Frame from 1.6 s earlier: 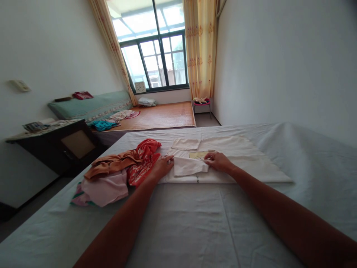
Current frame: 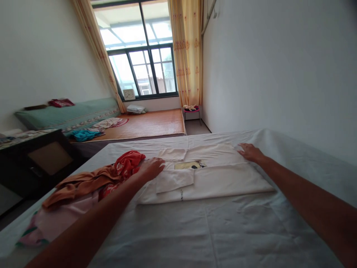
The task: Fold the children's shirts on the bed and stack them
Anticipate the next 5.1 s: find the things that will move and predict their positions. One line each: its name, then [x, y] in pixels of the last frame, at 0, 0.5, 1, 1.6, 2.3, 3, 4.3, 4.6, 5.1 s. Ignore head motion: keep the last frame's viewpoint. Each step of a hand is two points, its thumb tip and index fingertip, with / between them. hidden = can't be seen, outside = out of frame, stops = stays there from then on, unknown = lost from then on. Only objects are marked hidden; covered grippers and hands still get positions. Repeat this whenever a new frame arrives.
white children's T-shirt: [204, 169] [204, 171] [207, 173] [206, 179] [200, 180] [201, 184] [205, 180] stops
left hand: [165, 167]/[166, 165] [165, 156]/[167, 156] [163, 165]/[165, 163] [164, 186]/[167, 182] [158, 193]/[165, 185] unknown
right hand: [238, 151]/[237, 146] [226, 146]/[225, 144] [243, 155]/[243, 154] [248, 158]/[238, 157] [226, 162]/[219, 154] [187, 168]/[190, 171] [179, 190]/[177, 176] [191, 179]/[188, 170] [243, 170]/[240, 162]

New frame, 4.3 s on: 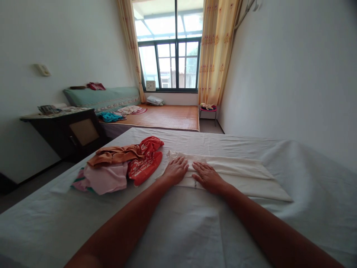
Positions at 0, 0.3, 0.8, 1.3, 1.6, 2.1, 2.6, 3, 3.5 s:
white children's T-shirt: [219, 173] [215, 174] [216, 174] [215, 175] [210, 174] [200, 173] [199, 174] [174, 174] [174, 168]
left hand: [188, 167]/[188, 161] [185, 165]/[184, 159] [186, 166]/[184, 159] [185, 167]/[184, 160] [185, 167]/[184, 160] [184, 167]/[184, 160] [183, 167]/[188, 164] [178, 152]/[184, 156] [166, 163]/[172, 153]
right hand: [193, 176]/[192, 165] [205, 170]/[203, 162] [258, 174]/[256, 166] [261, 173]/[270, 179] [251, 164]/[251, 162] [214, 166]/[218, 167] [229, 174]/[232, 175] [182, 160]/[182, 152] [200, 156]/[199, 152]

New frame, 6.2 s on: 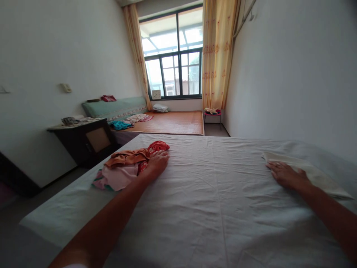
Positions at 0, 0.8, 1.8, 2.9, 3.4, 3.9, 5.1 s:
white children's T-shirt: [307, 171] [297, 172] stops
coral red printed T-shirt: [156, 150] [158, 162] [192, 163] [221, 136] [211, 144] [209, 167] [212, 176]
left hand: [168, 161]/[171, 159] [167, 155]/[164, 156] [176, 174]/[178, 160] [142, 109]/[142, 106] [166, 102]/[164, 99] [166, 178]/[176, 173] [170, 154]/[171, 151]
right hand: [271, 172]/[266, 168] [227, 173]/[221, 170] [220, 170]/[217, 167] [322, 117]/[321, 104] [260, 106]/[264, 97] unknown

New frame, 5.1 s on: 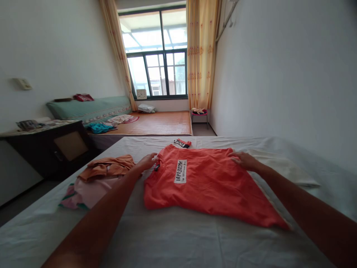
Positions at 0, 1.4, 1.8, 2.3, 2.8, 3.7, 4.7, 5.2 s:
coral red printed T-shirt: [204, 179] [200, 174] [204, 169] [202, 162] [202, 162] [202, 164] [201, 165] [198, 166]
left hand: [159, 158]/[160, 155] [148, 196]/[161, 193] [157, 180]/[162, 178] [164, 159]/[163, 159] [163, 168]/[165, 164] [178, 180]/[183, 175] unknown
right hand: [232, 159]/[227, 157] [256, 213]/[238, 198] [261, 193]/[254, 192] [241, 156]/[243, 153] [244, 163]/[242, 156] [222, 183]/[214, 173] [232, 176]/[228, 168] [232, 176]/[228, 168]

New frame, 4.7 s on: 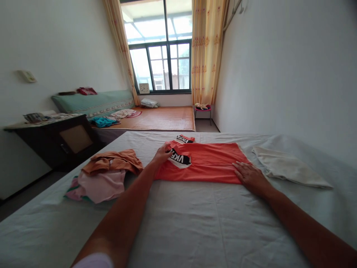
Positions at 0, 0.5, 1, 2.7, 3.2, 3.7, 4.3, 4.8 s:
coral red printed T-shirt: [204, 162] [201, 163] [199, 164] [208, 163] [207, 161] [209, 165] stops
right hand: [236, 173]/[232, 165] [236, 173]/[232, 165] [228, 170]/[224, 164] [231, 142]/[230, 142] [234, 142]/[234, 142] [251, 160]/[246, 160] [239, 152]/[238, 152] [238, 151]/[239, 147]

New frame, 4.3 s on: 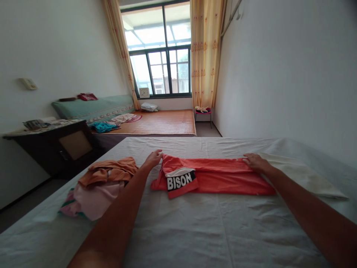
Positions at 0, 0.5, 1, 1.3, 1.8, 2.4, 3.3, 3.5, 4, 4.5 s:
coral red printed T-shirt: [212, 176] [212, 174] [214, 172] [214, 174] [216, 174] [214, 172] [211, 172] [209, 172] [206, 173] [191, 174]
left hand: [162, 154]/[164, 151] [164, 156]/[164, 151] [163, 175]/[174, 175] [173, 166]/[173, 166] [171, 161]/[173, 154] [184, 169]/[184, 162] [181, 168]/[181, 162] stops
right hand: [244, 159]/[243, 158] [243, 158]/[244, 154] [191, 177]/[188, 177] [191, 158]/[190, 161] [193, 160]/[191, 155] [194, 165]/[197, 159] [253, 165]/[260, 163] [253, 167]/[261, 169] [240, 163]/[243, 159] [203, 166]/[204, 162]

